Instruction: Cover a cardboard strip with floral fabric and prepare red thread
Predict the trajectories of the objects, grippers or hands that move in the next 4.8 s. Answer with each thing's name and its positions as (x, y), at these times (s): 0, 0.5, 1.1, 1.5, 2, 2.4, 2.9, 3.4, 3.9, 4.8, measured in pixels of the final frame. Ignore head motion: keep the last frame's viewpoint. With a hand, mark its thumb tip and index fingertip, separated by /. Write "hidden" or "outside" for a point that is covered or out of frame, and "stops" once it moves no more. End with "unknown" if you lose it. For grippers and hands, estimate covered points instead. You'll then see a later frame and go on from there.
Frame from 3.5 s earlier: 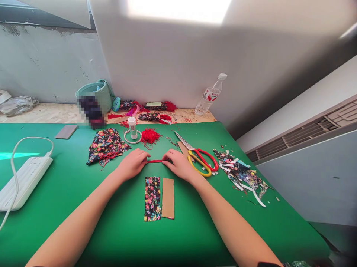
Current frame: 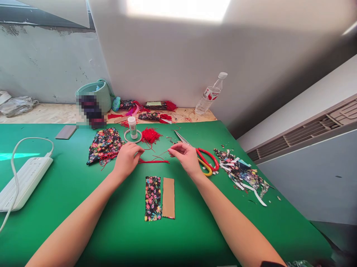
left hand: (141, 151)/(143, 153) (156, 163)/(160, 155) (140, 153)/(144, 153) (137, 155)/(142, 154) (139, 159)/(141, 158) (135, 158)/(141, 154) (133, 157)/(143, 158) (136, 159)/(142, 158) (148, 157)/(150, 159) (144, 151)/(147, 153)
right hand: (168, 150)/(171, 149) (160, 159)/(161, 158) (165, 155)/(166, 157) (167, 158)/(167, 159) (167, 160)/(167, 162) (167, 160)/(167, 160) (166, 159)/(166, 159) (166, 158)/(165, 158) (156, 163)/(155, 159) (163, 153)/(161, 156)

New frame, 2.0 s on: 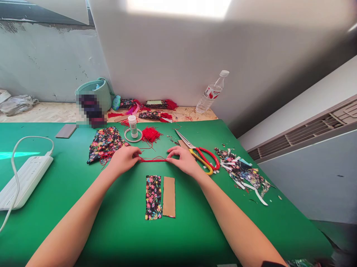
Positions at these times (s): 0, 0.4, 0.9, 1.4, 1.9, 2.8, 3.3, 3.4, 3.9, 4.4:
left hand: (139, 157)/(141, 157) (135, 157)/(142, 153) (133, 156)/(144, 157) (137, 158)/(142, 157) (149, 156)/(151, 158) (145, 150)/(147, 152) (140, 149)/(142, 151) (140, 150)/(142, 152) (135, 155)/(140, 156) (127, 157)/(134, 158)
right hand: (167, 159)/(168, 161) (167, 159)/(168, 159) (167, 158)/(167, 158) (167, 157)/(166, 157) (157, 162)/(156, 158) (164, 152)/(162, 155) (173, 148)/(170, 149) (172, 150)/(170, 151) (171, 157)/(168, 158) (170, 158)/(167, 159)

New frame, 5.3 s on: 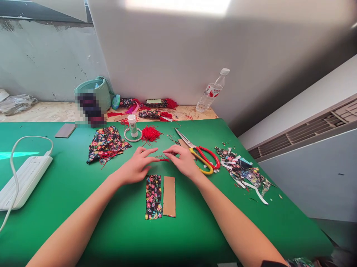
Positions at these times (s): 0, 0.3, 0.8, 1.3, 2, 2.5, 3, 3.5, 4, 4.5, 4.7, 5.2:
single red thread: hidden hidden hidden hidden hidden (150, 150) (151, 146) (151, 154) (152, 158) hidden hidden hidden
left hand: (148, 165)/(160, 161) (143, 156)/(155, 151) (116, 137)/(113, 147) (123, 143)/(122, 148) (124, 140)/(126, 136) (147, 155)/(151, 139) (139, 148)/(142, 143) (133, 151)/(136, 150) (130, 157)/(135, 155) (130, 155)/(134, 154) (131, 154)/(137, 151) (136, 156)/(143, 151)
right hand: (165, 153)/(162, 154) (160, 155)/(155, 155) (165, 150)/(166, 143) (155, 157)/(153, 152) (152, 155)/(150, 146) (154, 158)/(149, 153) (167, 147)/(169, 141) (167, 155)/(169, 156) stops

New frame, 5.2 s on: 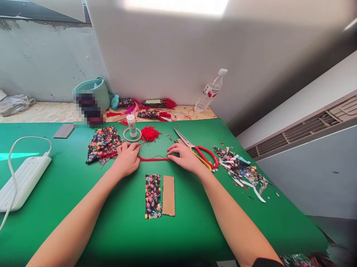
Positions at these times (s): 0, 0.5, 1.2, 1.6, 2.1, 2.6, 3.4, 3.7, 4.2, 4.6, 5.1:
single red thread: hidden (149, 146) (153, 152) (153, 149) (154, 150) (153, 157) hidden hidden hidden hidden hidden
left hand: (136, 156)/(142, 150) (142, 149)/(147, 149) (147, 154)/(153, 156) (138, 148)/(144, 147) (138, 150)/(142, 151) (137, 156)/(141, 157) (145, 158)/(150, 153) (144, 157)/(147, 157) (130, 157)/(136, 157) (132, 155)/(138, 153) (132, 157)/(143, 151)
right hand: (169, 156)/(168, 157) (164, 155)/(158, 144) (161, 153)/(155, 152) (165, 149)/(162, 151) (169, 148)/(169, 150) (168, 158)/(166, 158) (163, 159)/(163, 160) stops

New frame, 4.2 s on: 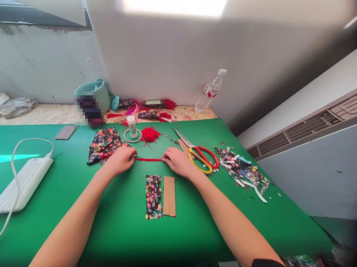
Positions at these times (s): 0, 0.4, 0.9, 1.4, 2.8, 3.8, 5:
single red thread: hidden hidden hidden (148, 146) hidden (148, 148) (153, 153)
left hand: (131, 158)/(136, 158) (132, 156)/(138, 154) (132, 158)/(144, 151) (131, 158)/(144, 153) (132, 157)/(143, 150) (141, 159)/(148, 138) (138, 152)/(139, 152)
right hand: (164, 159)/(164, 160) (164, 159)/(164, 160) (163, 159)/(163, 158) (162, 160)/(162, 158) (147, 163)/(150, 151) (154, 158)/(151, 155) (168, 154)/(169, 151)

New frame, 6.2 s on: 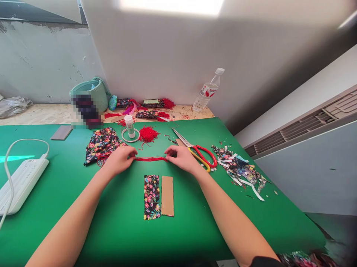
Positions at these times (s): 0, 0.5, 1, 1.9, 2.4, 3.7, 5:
left hand: (132, 157)/(137, 157) (134, 153)/(139, 152) (140, 158)/(145, 153) (137, 160)/(141, 153) (140, 160)/(147, 151) (144, 163)/(156, 146) (149, 157)/(154, 156)
right hand: (168, 157)/(165, 156) (164, 158)/(163, 157) (162, 158)/(162, 160) (158, 163)/(159, 155) (159, 157)/(156, 150) (156, 161)/(150, 157) (157, 157)/(152, 157)

